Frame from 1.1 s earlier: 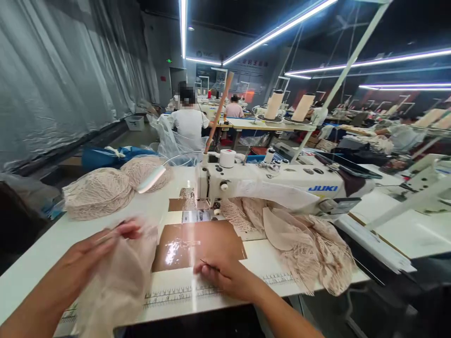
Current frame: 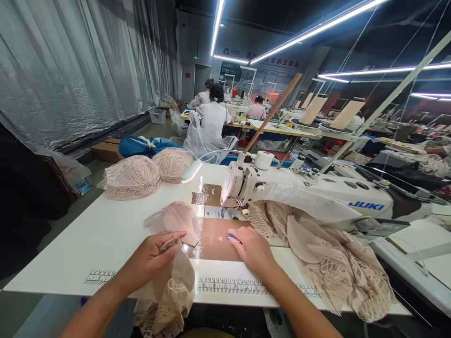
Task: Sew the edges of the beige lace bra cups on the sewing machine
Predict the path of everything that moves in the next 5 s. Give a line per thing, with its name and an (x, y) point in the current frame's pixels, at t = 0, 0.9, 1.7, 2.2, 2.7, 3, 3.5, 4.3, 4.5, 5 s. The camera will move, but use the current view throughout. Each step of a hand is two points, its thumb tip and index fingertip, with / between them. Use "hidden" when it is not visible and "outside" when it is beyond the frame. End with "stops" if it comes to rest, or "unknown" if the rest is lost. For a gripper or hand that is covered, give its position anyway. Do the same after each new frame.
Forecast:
dark metal thread snips: (235, 238) (279, 244) stops
beige lace and mesh bra cup: (168, 286) (222, 276) (218, 307) (215, 332) outside outside (229, 314) (221, 280) (229, 281) (233, 302)
beige lace and mesh bra cup: (173, 221) (173, 221) (161, 219) (129, 220) stops
left hand: (179, 243)/(187, 232) (212, 246)/(206, 230) (176, 234)/(178, 222) outside/(216, 301) outside/(212, 311) outside/(230, 317) (215, 280)/(207, 309) (201, 273)/(204, 253) (193, 266)/(203, 256) (201, 280)/(195, 242)
right hand: (232, 235)/(227, 234) (236, 255)/(223, 254) unknown

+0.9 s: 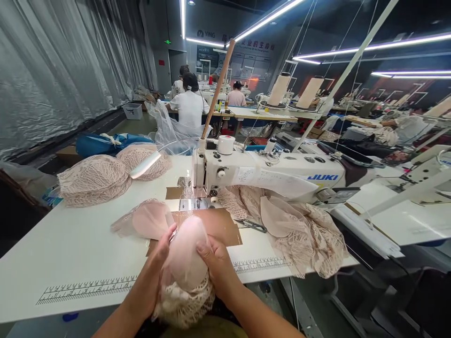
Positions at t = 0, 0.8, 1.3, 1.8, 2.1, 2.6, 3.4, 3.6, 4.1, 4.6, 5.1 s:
beige lace and mesh bra cup: (187, 268) (182, 299) (178, 324) outside (191, 337) (192, 302) (188, 271) (195, 271) (192, 292) (192, 266) (188, 262)
beige lace and mesh bra cup: (144, 221) (129, 221) (91, 227) stops
left hand: (174, 240)/(176, 224) (147, 233)/(150, 220) outside/(186, 291) outside/(180, 302) (189, 333)/(199, 303) (179, 273)/(173, 302) (168, 269)/(175, 247) (155, 263)/(173, 251) (159, 277)/(160, 238) (186, 268)/(190, 261) (187, 243)/(186, 251)

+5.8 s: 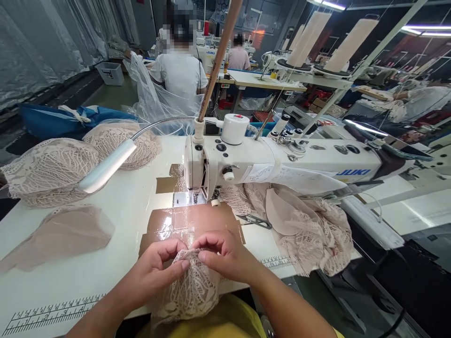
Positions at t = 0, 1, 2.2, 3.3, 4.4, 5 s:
beige lace and mesh bra cup: (187, 289) (135, 215) (170, 218) (167, 208) (138, 237) (138, 237)
beige lace and mesh bra cup: (65, 236) (65, 236) (65, 236) (65, 236) (177, 274) (187, 271)
left hand: (190, 258)/(185, 266) (135, 205)/(132, 214) (189, 209)/(195, 212) (184, 205)/(189, 196) (161, 313)/(168, 291) (180, 289)/(175, 306)
right hand: (199, 258)/(191, 257) (218, 227)/(215, 229) (206, 215)/(196, 210) (204, 214)/(195, 208) (183, 278)/(170, 262) (205, 269)/(208, 261)

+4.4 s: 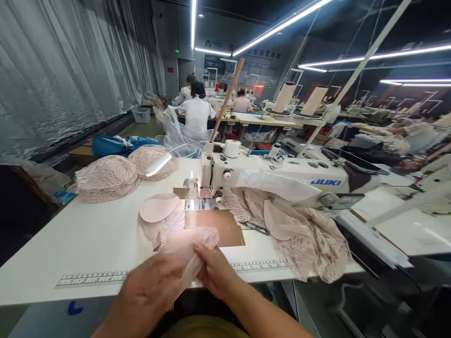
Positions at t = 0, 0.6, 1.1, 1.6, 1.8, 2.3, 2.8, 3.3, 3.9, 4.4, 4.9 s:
beige lace and mesh bra cup: (161, 220) (161, 220) (151, 212) (103, 225) stops
beige lace and mesh bra cup: (187, 255) (198, 257) (234, 277) (180, 297) (192, 300) (198, 312) (198, 295) (195, 289) (198, 286) (207, 274) (216, 266)
left hand: (176, 271)/(182, 257) (192, 250)/(187, 268) (164, 227)/(162, 216) (167, 321)/(183, 260) (166, 300)/(173, 281) (164, 335)/(193, 270) (180, 297)/(190, 286) (174, 271)/(177, 279) (166, 259)/(176, 251) (162, 273)/(184, 275) (170, 320)/(178, 306)
right hand: (195, 242)/(184, 239) (209, 251)/(212, 245) (248, 265)/(240, 252) outside (216, 293)/(217, 295) (205, 314)/(208, 314) (217, 269)/(214, 245) (213, 273)/(214, 278) (219, 282)/(221, 284) (224, 274)/(225, 272) (221, 254)/(226, 257)

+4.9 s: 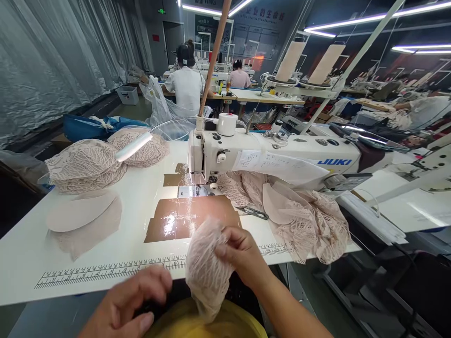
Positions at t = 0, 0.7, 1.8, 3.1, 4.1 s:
beige lace and mesh bra cup: (209, 266) (183, 277) (192, 266) (175, 205) (176, 198)
left hand: (159, 322)/(169, 303) (189, 277)/(189, 275) (191, 247)/(193, 254) unknown
right hand: (216, 249)/(222, 250) (197, 256)/(200, 265) (197, 241)/(195, 246) (209, 201)/(201, 205) (207, 202)/(199, 198)

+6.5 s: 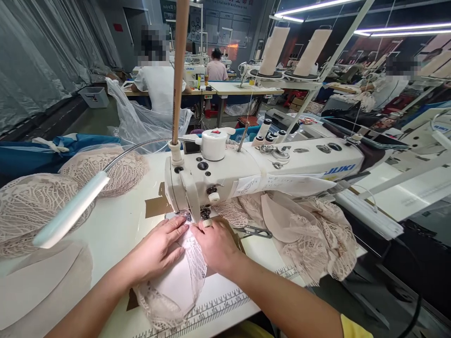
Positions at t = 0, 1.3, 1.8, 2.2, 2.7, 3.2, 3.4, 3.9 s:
beige lace and mesh bra cup: (173, 277) (163, 263) stops
left hand: (181, 246)/(190, 225) (180, 255)/(179, 263) (186, 263)/(195, 259) (189, 267)/(200, 259) (186, 265)/(200, 259) (177, 259)/(193, 243) (179, 257)/(194, 242) (180, 255)/(194, 244)
right hand: (201, 237)/(193, 231) (219, 254)/(213, 264) (216, 273)/(199, 268) (215, 271)/(199, 269) (218, 263)/(203, 259) (217, 264)/(208, 266) (215, 265)/(207, 265) (214, 263)/(205, 262)

